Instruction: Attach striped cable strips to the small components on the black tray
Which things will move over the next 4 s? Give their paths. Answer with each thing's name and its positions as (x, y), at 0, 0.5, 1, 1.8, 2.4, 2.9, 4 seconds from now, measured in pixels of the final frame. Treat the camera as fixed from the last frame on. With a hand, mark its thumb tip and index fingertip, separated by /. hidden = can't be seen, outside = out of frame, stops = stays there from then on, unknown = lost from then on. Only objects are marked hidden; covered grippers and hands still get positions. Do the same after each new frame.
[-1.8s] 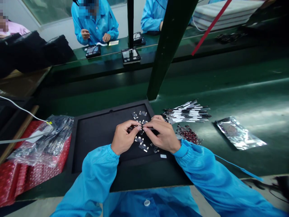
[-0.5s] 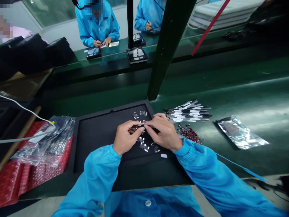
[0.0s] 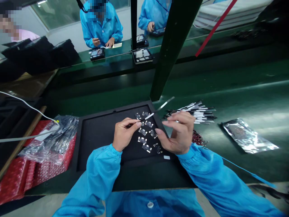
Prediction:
black-and-white striped cable strip: (153, 113) (147, 117) (132, 113) (131, 113) stops
left hand: (141, 123)/(141, 122) (147, 129)/(139, 126) (145, 126)/(142, 125) stops
right hand: (156, 128)/(160, 124) (145, 129)/(144, 129) (155, 124)/(152, 125) (195, 144)/(205, 146) (211, 128)/(208, 124) (209, 130)/(204, 131) (205, 130)/(203, 130)

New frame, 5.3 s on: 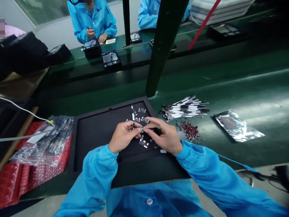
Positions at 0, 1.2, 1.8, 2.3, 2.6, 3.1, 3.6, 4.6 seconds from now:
black-and-white striped cable strip: (133, 115) (137, 117) (137, 118) (137, 117) (138, 117) (139, 119) (139, 120) (88, 136)
small black circuit board: (140, 129) (141, 130) (141, 131) (141, 130) (142, 130) (142, 132) (141, 132) (90, 152)
left hand: (143, 129)/(143, 128) (144, 130)/(144, 128) (144, 131)/(143, 130) (143, 130)/(143, 129) (144, 130)/(144, 129) (144, 132)/(144, 131) (145, 132)/(144, 132) (94, 147)/(90, 144)
right hand: (146, 130)/(145, 118) (146, 131)/(145, 116) (144, 131)/(144, 117) (145, 130)/(144, 116) (145, 130)/(144, 115) (145, 131)/(145, 114) (144, 132)/(144, 114) (144, 133)/(142, 126)

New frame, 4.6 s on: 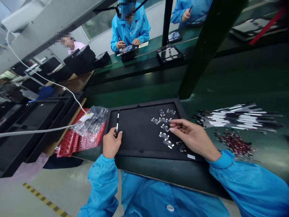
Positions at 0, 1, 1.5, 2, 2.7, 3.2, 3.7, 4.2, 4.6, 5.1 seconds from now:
black-and-white striped cable strip: hidden hidden hidden (270, 97) (178, 120) (177, 121) (178, 123) hidden hidden hidden
small black circuit board: (164, 136) (164, 136) (165, 134) (169, 120) (163, 118) (161, 117) (168, 121) stops
left hand: (121, 132)/(119, 129) (165, 140)/(169, 137) (169, 142)/(171, 138) (168, 119)/(170, 117) (166, 118)/(163, 113) (163, 117)/(162, 115) (170, 122)/(169, 119) (173, 126)/(170, 122) stops
right hand: (171, 129)/(169, 123) (213, 122)/(209, 122) (214, 117)/(212, 119) (280, 89)/(277, 93) (176, 121)/(172, 115) (176, 122)/(172, 120) (175, 123)/(173, 116) stops

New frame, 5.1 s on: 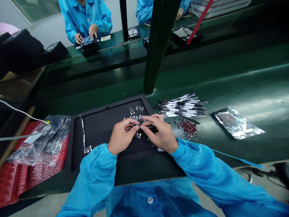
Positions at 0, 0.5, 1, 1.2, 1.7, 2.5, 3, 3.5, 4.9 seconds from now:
small black circuit board: (137, 126) (138, 126) (138, 126) (137, 126) (138, 125) (138, 123) (127, 120) (126, 120) hidden
left hand: (140, 127)/(140, 124) (140, 127)/(140, 125) (139, 127)/(141, 126) (139, 127)/(141, 126) (139, 127)/(139, 125) (137, 125)/(137, 122) (131, 118)/(126, 113) (130, 118)/(126, 114) unknown
right hand: (143, 126)/(141, 118) (143, 126)/(141, 118) (143, 126)/(140, 120) (143, 127)/(140, 121) (143, 127)/(141, 126) (149, 121)/(146, 118) (184, 113)/(185, 115) (185, 108)/(183, 107) (205, 95)/(196, 94)

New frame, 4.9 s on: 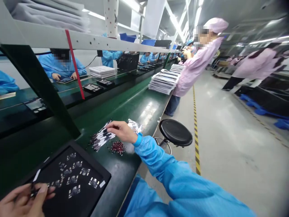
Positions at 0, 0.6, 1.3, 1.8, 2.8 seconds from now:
black-and-white striped cable strip: hidden hidden (64, 173) (65, 174) (67, 168)
right hand: (107, 131)/(104, 131) (67, 171)/(68, 167) (77, 177)/(77, 175) (74, 189)/(67, 193) (73, 186)/(74, 187)

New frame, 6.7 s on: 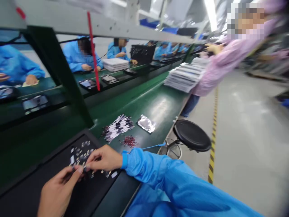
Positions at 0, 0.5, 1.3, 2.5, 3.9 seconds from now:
black-and-white striped cable strip: hidden (76, 161) (80, 162) (79, 163) outside
small black circuit board: (81, 168) (87, 172) (88, 174) (87, 174) outside
right hand: (86, 172)/(88, 168) (89, 172)/(91, 173) (89, 174)/(93, 175) (88, 174)/(92, 173) (89, 174)/(92, 169)

